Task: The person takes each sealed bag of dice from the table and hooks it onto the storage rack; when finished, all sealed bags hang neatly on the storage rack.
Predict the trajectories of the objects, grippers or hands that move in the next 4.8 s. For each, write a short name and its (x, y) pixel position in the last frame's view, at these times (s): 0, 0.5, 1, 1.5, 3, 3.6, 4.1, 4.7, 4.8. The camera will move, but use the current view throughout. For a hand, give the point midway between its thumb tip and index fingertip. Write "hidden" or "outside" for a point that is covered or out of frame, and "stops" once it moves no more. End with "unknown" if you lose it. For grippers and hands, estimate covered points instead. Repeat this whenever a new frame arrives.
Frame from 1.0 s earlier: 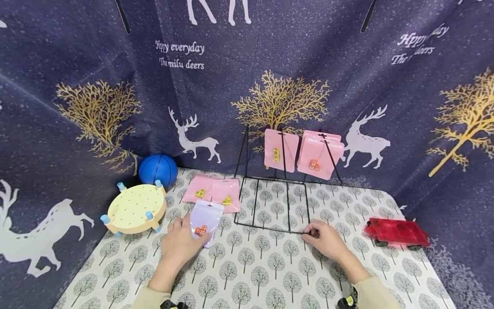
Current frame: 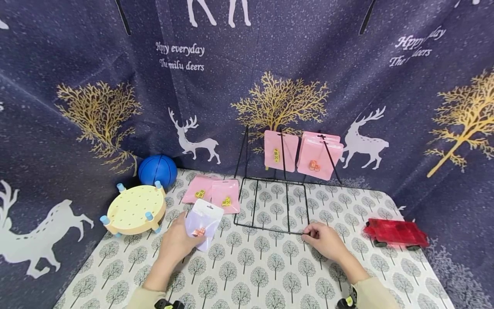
purple sealed bag of orange dice: (204, 225) (204, 224) (205, 227) (213, 226) (267, 211) (278, 203) (278, 201) (279, 194) (280, 193)
left hand: (191, 226) (193, 227) (194, 228) (204, 227) (255, 219) (267, 211) (269, 209) (270, 203) (271, 201)

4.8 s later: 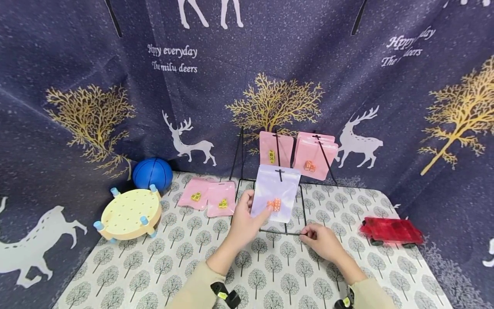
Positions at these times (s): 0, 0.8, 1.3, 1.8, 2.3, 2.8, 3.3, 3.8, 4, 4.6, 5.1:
purple sealed bag of orange dice: (276, 194) (278, 172) (276, 160) (276, 156) stops
left hand: (267, 202) (270, 182) (270, 169) (269, 162) (268, 164) (262, 172) (250, 182) (226, 192) (219, 196) (210, 202) (214, 202)

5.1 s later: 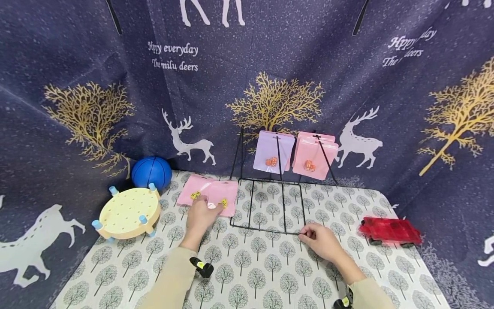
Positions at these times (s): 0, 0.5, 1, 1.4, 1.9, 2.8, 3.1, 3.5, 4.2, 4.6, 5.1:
pink sealed bag of yellow dice: (222, 198) (223, 198) (225, 198) (225, 199) (227, 200) (229, 198) (229, 201) (229, 203) (231, 203) (231, 197) (232, 195)

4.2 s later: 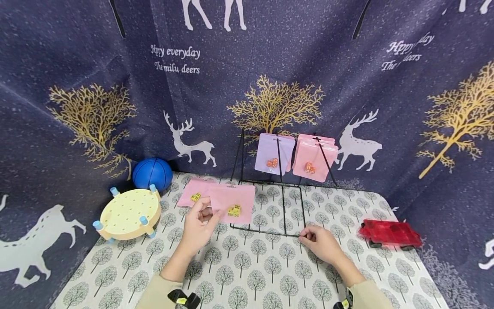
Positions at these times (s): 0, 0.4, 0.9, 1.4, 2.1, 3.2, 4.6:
pink sealed bag of yellow dice: (232, 204) (231, 199) (233, 196) (233, 190) (236, 177) (241, 153) (241, 149)
left hand: (218, 208) (218, 204) (219, 201) (220, 197) (224, 184) (229, 160) (216, 176)

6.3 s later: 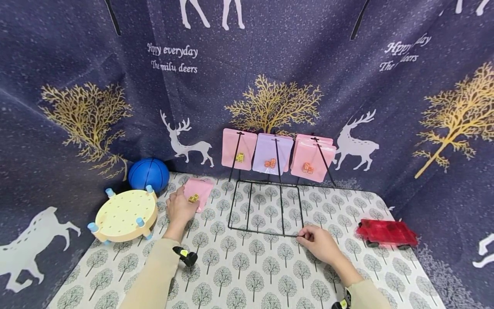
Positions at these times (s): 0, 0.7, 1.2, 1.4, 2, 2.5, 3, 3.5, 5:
pink sealed bag of yellow dice: (196, 194) (197, 196) (199, 197) (200, 198) (204, 198) (210, 198) (216, 204) (221, 207) (229, 194)
left hand: (188, 194) (187, 194) (191, 197) (192, 199) (197, 197) (203, 199) (207, 208) (212, 211) (220, 200)

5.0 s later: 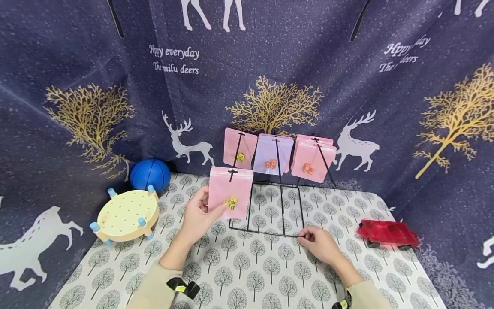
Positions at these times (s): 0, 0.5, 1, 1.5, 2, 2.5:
pink sealed bag of yellow dice: (230, 193) (232, 184) (235, 175) (237, 166) (239, 159) (239, 155)
left hand: (221, 199) (225, 190) (228, 180) (229, 172) (232, 163) (231, 160)

